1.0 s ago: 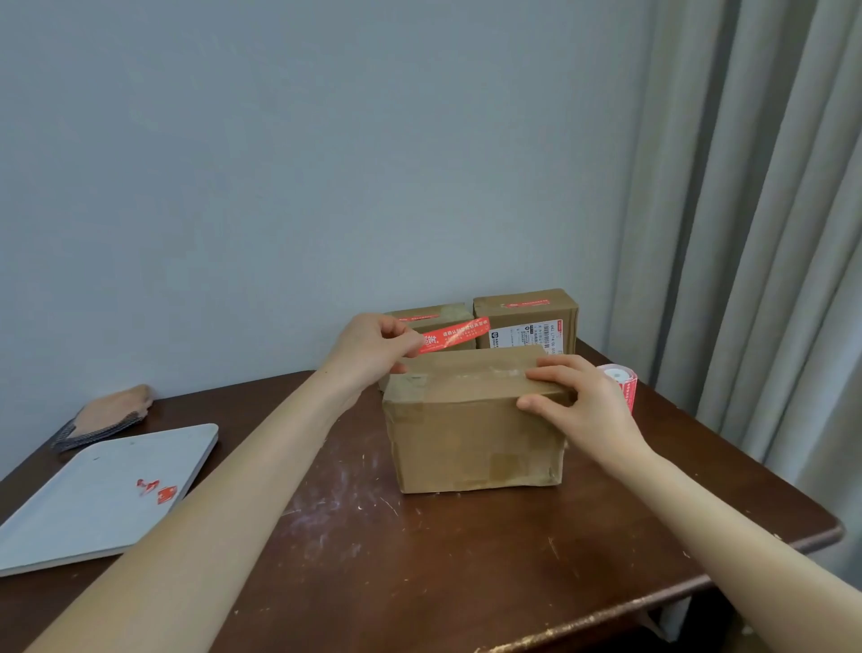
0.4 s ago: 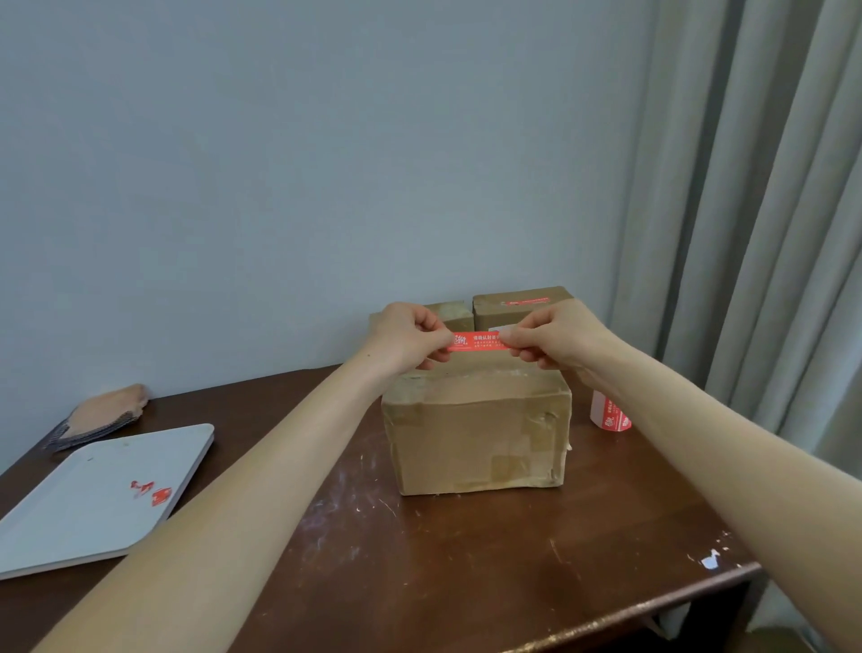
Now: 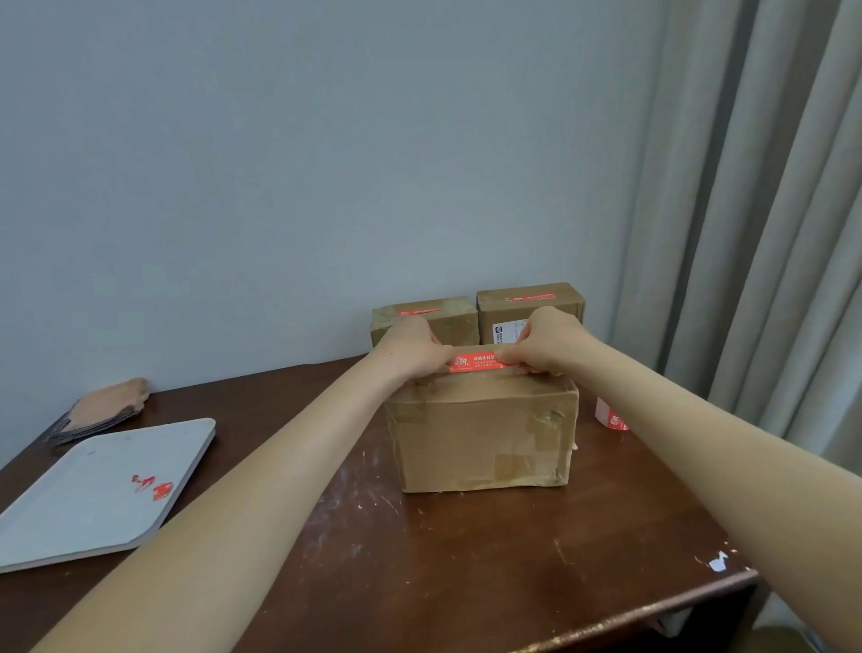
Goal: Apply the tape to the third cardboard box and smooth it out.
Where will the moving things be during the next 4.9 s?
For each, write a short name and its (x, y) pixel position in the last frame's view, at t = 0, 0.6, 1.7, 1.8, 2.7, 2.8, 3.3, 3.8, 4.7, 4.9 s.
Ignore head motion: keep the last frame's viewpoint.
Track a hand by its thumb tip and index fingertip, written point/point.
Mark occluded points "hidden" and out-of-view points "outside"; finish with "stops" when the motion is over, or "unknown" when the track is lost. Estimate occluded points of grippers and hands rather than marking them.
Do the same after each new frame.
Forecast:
left hand: (454, 354)/(446, 360) (449, 361)/(434, 368) (482, 409)/(457, 351) (479, 411)/(449, 351) (470, 419)/(445, 361) (473, 419)/(453, 352) (473, 423)/(449, 367) (487, 424)/(466, 346) (480, 413)/(453, 354) (480, 416)/(462, 358)
right hand: (499, 356)/(522, 366) (500, 366)/(519, 370) (482, 421)/(490, 359) (493, 418)/(509, 362) (494, 416)/(508, 359) (489, 420)/(494, 344) (488, 420)/(500, 365) (480, 427)/(485, 344) (485, 421)/(497, 359) (483, 420)/(490, 358)

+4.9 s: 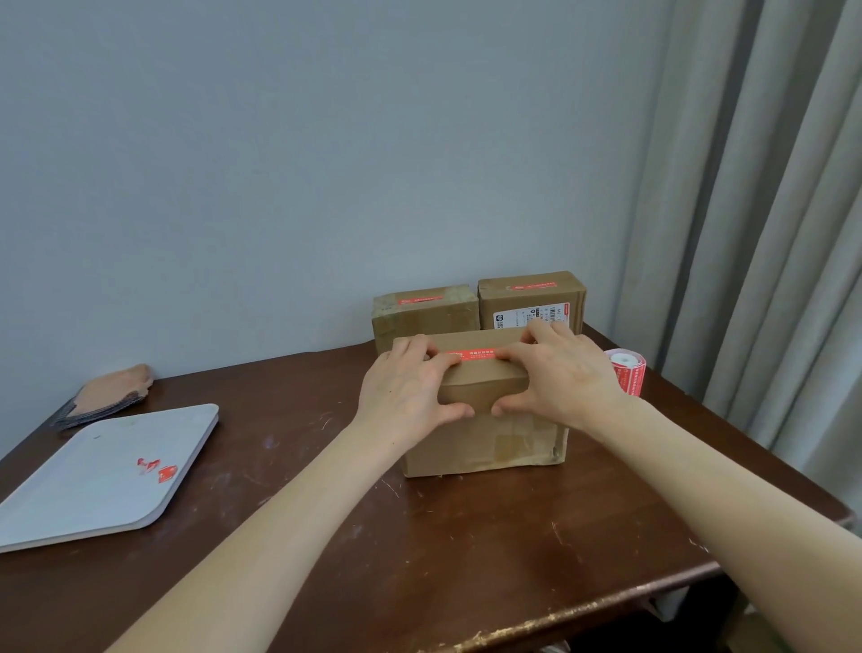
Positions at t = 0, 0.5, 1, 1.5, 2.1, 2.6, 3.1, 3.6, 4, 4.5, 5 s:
right hand: (483, 405)/(490, 345) (489, 404)/(505, 353) (491, 410)/(504, 335) (491, 407)/(500, 341) (494, 406)/(502, 348) (495, 406)/(507, 343) (498, 407)/(508, 345) (491, 409)/(500, 341) (497, 404)/(502, 339) (497, 405)/(502, 343) (499, 405)/(508, 344)

